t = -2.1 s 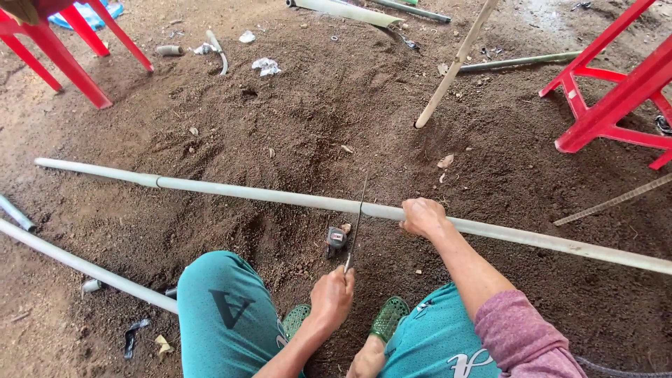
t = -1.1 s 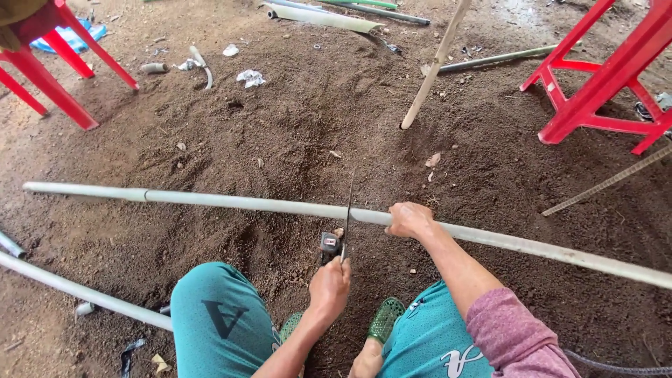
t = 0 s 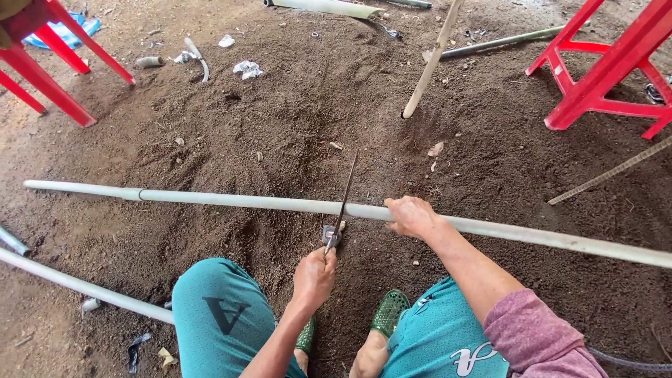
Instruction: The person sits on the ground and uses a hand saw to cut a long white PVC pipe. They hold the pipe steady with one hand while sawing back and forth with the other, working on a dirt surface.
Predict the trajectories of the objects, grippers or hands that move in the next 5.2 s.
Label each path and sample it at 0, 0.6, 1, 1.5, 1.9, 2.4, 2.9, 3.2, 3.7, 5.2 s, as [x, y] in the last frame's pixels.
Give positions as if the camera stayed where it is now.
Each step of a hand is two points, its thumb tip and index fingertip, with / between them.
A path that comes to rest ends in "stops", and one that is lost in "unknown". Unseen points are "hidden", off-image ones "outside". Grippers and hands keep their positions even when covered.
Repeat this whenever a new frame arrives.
long white PVC pipe: [358, 210] [365, 205] [364, 207] [364, 209] [362, 206] [369, 204] [370, 205] stops
thin-bladed hand saw: [342, 206] [350, 202] [348, 209] [348, 206] [347, 202] [351, 213] [352, 211] [353, 221] [356, 220] [358, 218]
left hand: [333, 252]/[335, 272] [334, 246]/[335, 254] [335, 248]/[337, 261] [334, 254]/[338, 267] [330, 250]/[330, 259] [333, 259]/[332, 271] [334, 256]/[337, 270] [341, 262]/[344, 275] [342, 266]/[343, 274] [346, 261]/[349, 273]
right hand: [389, 226]/[394, 213] [390, 227]/[396, 218] [389, 227]/[396, 219] [385, 227]/[394, 219] [389, 228]/[393, 219] [399, 225]/[398, 214] [395, 225]/[397, 213] [397, 221]/[399, 209] [404, 221]/[405, 211] [403, 222]/[407, 211]

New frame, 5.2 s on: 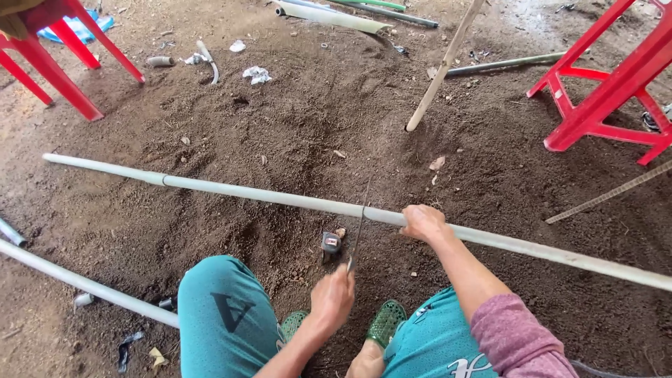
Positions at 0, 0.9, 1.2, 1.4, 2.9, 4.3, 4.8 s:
long white PVC pipe: [376, 214] [369, 215] [373, 219] [368, 217] [365, 221] [374, 218] [364, 222]
thin-bladed hand saw: [360, 225] [355, 210] [354, 237] [356, 210] [355, 212] [354, 245] [349, 224]
left hand: [347, 267]/[350, 279] [344, 258]/[346, 268] [338, 283]/[337, 295] [344, 255]/[343, 265] [344, 249]/[347, 262] [340, 294]/[338, 303] [337, 270]/[340, 284]
right hand: [404, 232]/[408, 222] [396, 238]/[400, 226] [403, 238]/[406, 228] [395, 238]/[401, 229] [396, 238]/[398, 228] [405, 237]/[409, 229] [392, 241]/[394, 230]

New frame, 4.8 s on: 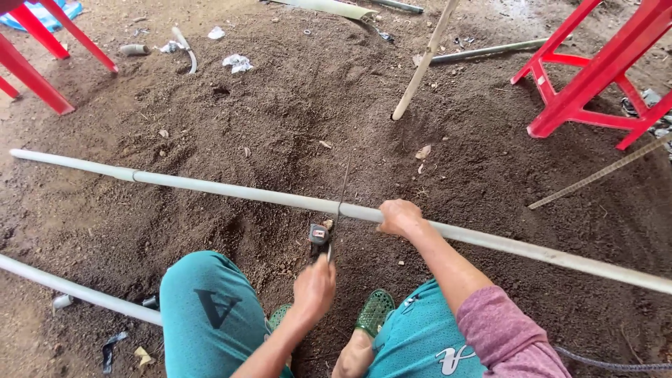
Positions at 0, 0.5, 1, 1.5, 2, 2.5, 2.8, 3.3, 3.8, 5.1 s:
thin-bladed hand saw: [339, 213] [346, 212] [344, 205] [342, 203] [344, 202] [345, 207] [346, 202] [345, 196] [343, 201] [344, 195]
left hand: [328, 259]/[331, 273] [339, 258]/[339, 267] [335, 251]/[334, 261] [334, 250]/[334, 261] [334, 250]/[334, 260] [337, 253]/[336, 263] [332, 249]/[332, 260] [333, 243]/[332, 255] stops

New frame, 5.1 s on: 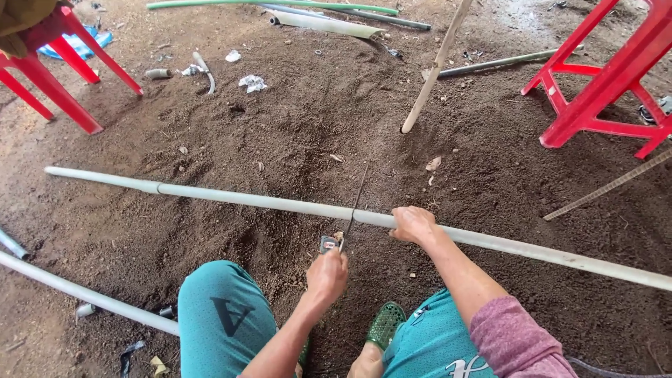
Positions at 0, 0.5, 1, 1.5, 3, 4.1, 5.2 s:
thin-bladed hand saw: [354, 210] [353, 203] [362, 201] [362, 205] [360, 197] [360, 220] [356, 222]
left hand: [340, 254]/[343, 266] [337, 250]/[340, 262] [345, 247]/[345, 255] [347, 249]/[348, 261] [347, 240]/[352, 252] [352, 260]/[353, 272] [345, 267]/[346, 279]

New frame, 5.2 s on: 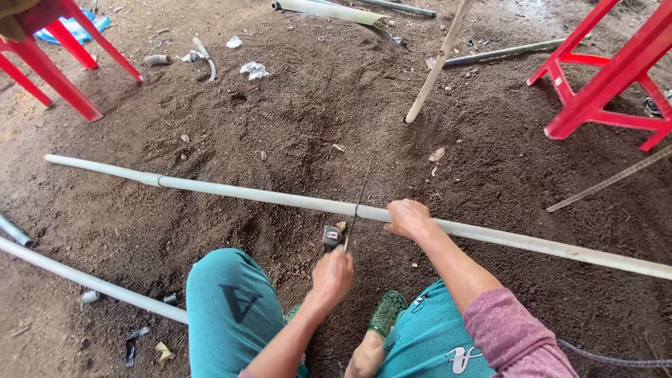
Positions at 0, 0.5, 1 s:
long white PVC pipe: [369, 212] [361, 222] [359, 244]
thin-bladed hand saw: [357, 209] [351, 213] [349, 235]
left hand: [347, 254]/[347, 266] [340, 258]/[340, 268] [339, 276]/[336, 287]
right hand: [388, 228]/[395, 218] [384, 231]/[389, 223] [381, 256]/[380, 252]

